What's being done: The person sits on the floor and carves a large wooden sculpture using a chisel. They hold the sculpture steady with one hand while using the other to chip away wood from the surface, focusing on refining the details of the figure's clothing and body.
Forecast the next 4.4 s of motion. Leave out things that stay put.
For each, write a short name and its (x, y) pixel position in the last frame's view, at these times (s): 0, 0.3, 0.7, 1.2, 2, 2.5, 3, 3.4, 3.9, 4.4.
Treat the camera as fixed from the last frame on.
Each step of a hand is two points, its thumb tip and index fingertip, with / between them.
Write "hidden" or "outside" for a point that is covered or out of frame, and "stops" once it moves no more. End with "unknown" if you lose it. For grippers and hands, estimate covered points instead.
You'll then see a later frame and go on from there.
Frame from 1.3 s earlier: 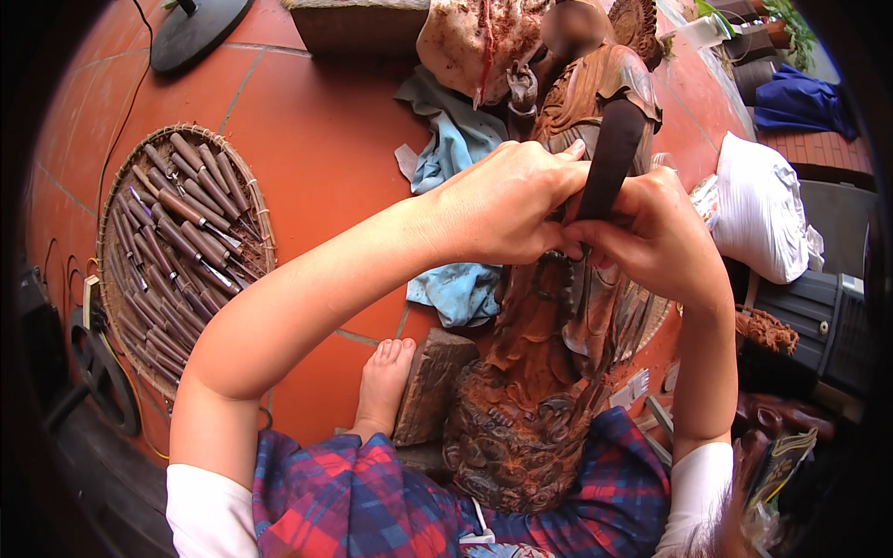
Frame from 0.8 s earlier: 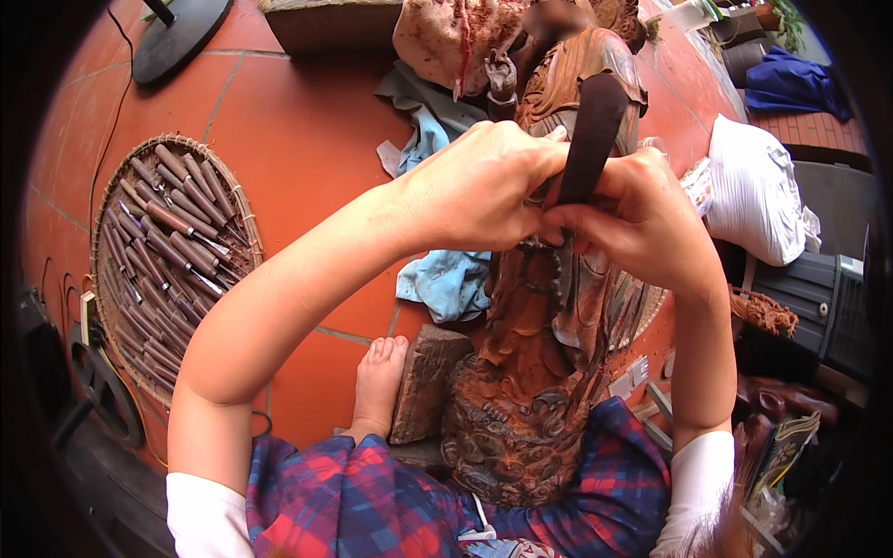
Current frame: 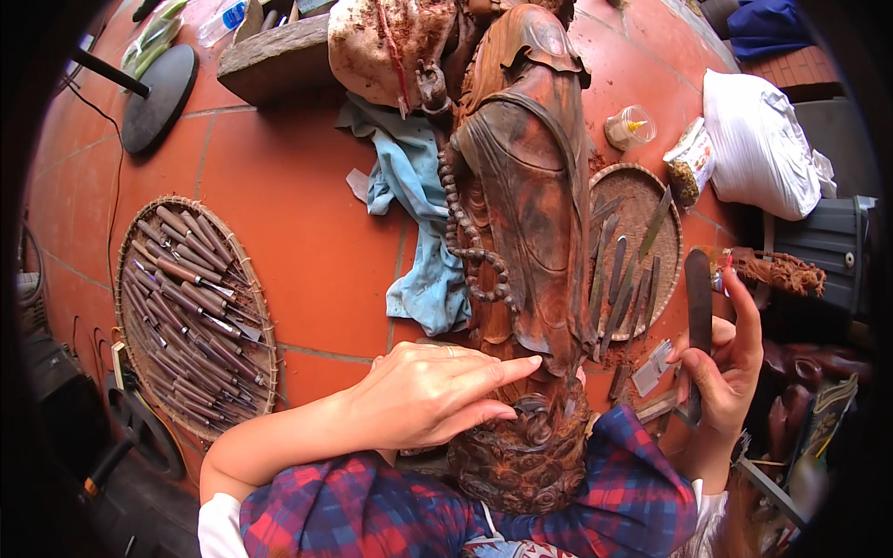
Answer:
flat metal scraper blade: (698, 335) (719, 340) (639, 337) (642, 315) (621, 326) (613, 321) (617, 310) (632, 316) (641, 313) (654, 328)
left hand: (508, 414)/(535, 359) (525, 407)/(558, 341) (539, 401)/(561, 307) (542, 392)/(560, 292) (529, 393)/(554, 292) (525, 388)/(552, 284) (528, 383)/(552, 277) (532, 390)/(558, 283) (537, 392)/(563, 285) (535, 397)/(569, 304)
right hand: (697, 339)/(706, 278) (723, 385)/(690, 368) (593, 341)/(587, 316) (574, 322)/(597, 294) (570, 307)/(603, 314) (562, 303)/(589, 308) (563, 297)/(595, 303) (569, 297)/(600, 303) (576, 299)/(605, 303) (589, 320)/(622, 322)

